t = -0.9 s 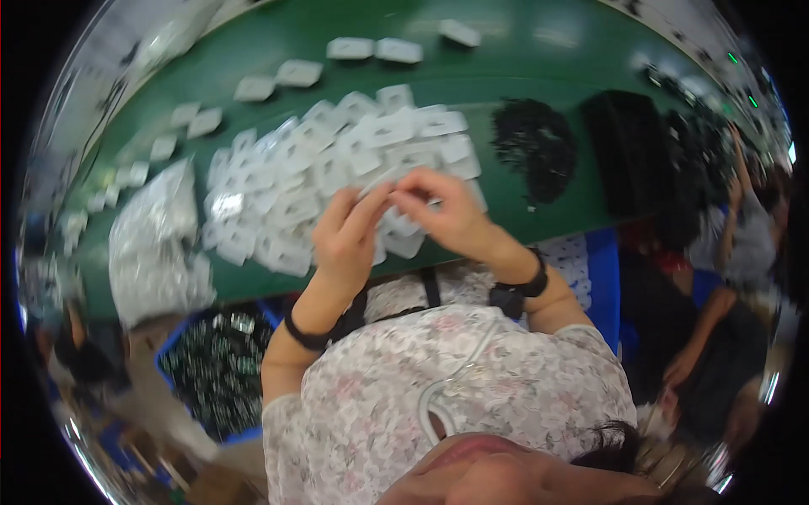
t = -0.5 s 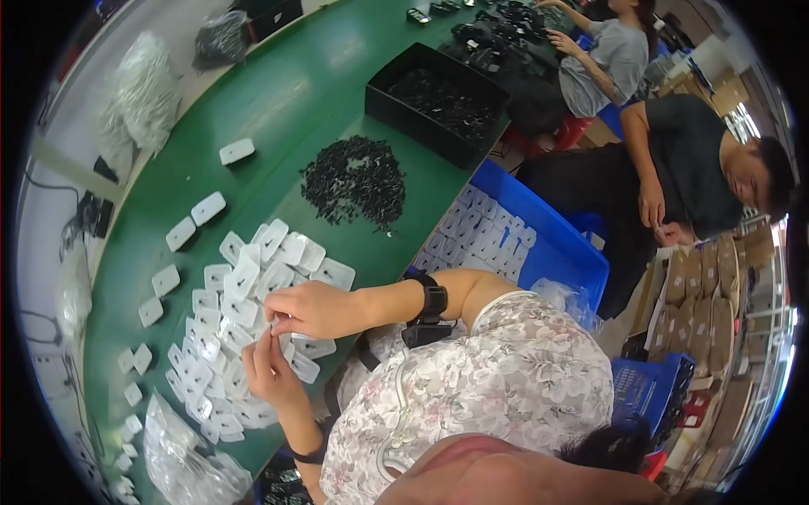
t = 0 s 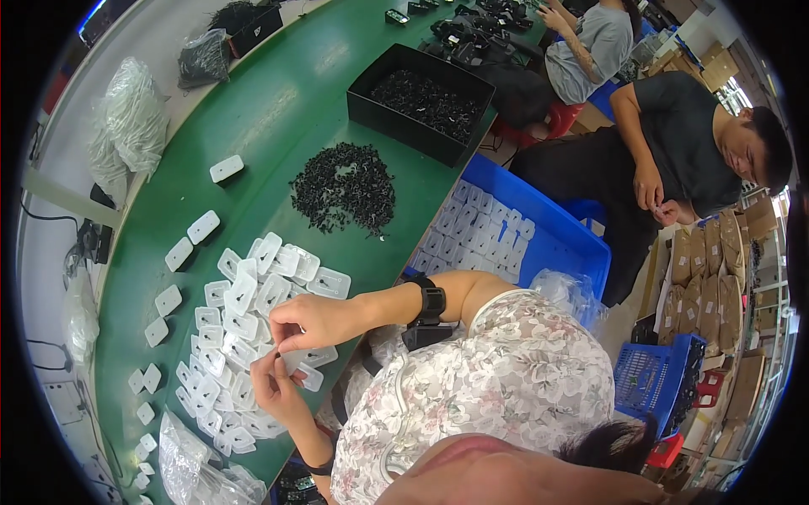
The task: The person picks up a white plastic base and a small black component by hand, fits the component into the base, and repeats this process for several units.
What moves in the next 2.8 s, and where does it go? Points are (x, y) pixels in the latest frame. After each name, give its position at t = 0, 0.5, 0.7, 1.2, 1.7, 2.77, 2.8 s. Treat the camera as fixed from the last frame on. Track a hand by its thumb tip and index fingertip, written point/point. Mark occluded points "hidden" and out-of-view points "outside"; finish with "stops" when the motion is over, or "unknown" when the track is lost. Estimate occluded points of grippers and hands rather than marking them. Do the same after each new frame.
white plastic base: (279, 352) (280, 341) (280, 336) (279, 345) (297, 346) (331, 298) (331, 298)
small black component: hidden (284, 343) (282, 342) (282, 350) (300, 346) (327, 300) (327, 300)
left hand: (276, 357)/(274, 349) (282, 354)/(284, 349) (285, 350)/(283, 341) (285, 355)/(282, 353) (300, 358)/(299, 357) (287, 367)/(280, 354) (288, 366)/(280, 353)
right hand: (289, 350)/(288, 340) (292, 337)/(293, 333) (295, 335)/(295, 330) (293, 341)/(288, 329) (305, 346)/(298, 330) (324, 226)/(303, 214) (319, 226)/(296, 216)

